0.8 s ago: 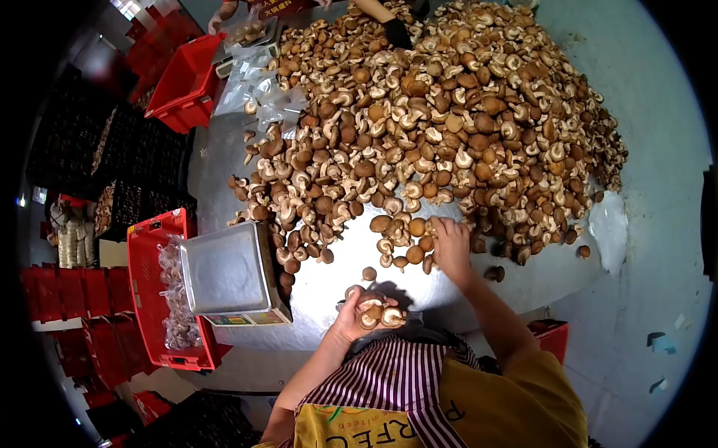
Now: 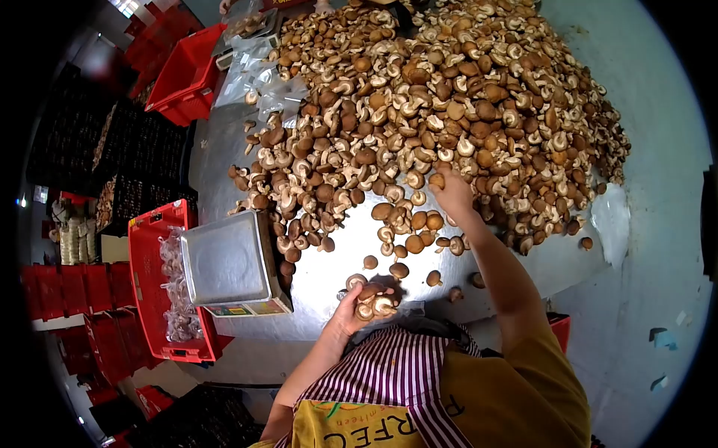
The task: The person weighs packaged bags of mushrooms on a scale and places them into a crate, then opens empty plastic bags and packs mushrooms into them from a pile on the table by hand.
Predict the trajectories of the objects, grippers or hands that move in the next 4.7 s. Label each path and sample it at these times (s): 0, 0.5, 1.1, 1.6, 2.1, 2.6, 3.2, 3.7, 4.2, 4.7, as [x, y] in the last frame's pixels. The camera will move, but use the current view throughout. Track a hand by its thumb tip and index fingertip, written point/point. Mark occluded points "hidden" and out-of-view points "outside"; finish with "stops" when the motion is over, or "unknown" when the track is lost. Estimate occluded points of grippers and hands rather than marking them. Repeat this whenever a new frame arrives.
handful of shiitake mushrooms: [376, 302] [382, 299] [383, 300] [383, 301] [393, 297] [387, 293] [385, 305] [378, 302] stops
left hand: [357, 281]/[385, 284] [368, 277]/[393, 283] [369, 277]/[394, 282] [369, 278]/[392, 286] [381, 277]/[405, 275] [375, 270]/[397, 262] [379, 280]/[408, 280] [366, 277]/[395, 274] stops
right hand: [433, 190]/[438, 175] [432, 233]/[434, 214] [425, 182]/[434, 161] [427, 224]/[428, 203] [509, 160]/[510, 152] [418, 196]/[419, 187] [437, 174]/[432, 168] [438, 182]/[437, 173] [437, 202]/[441, 188] [405, 188]/[413, 169]

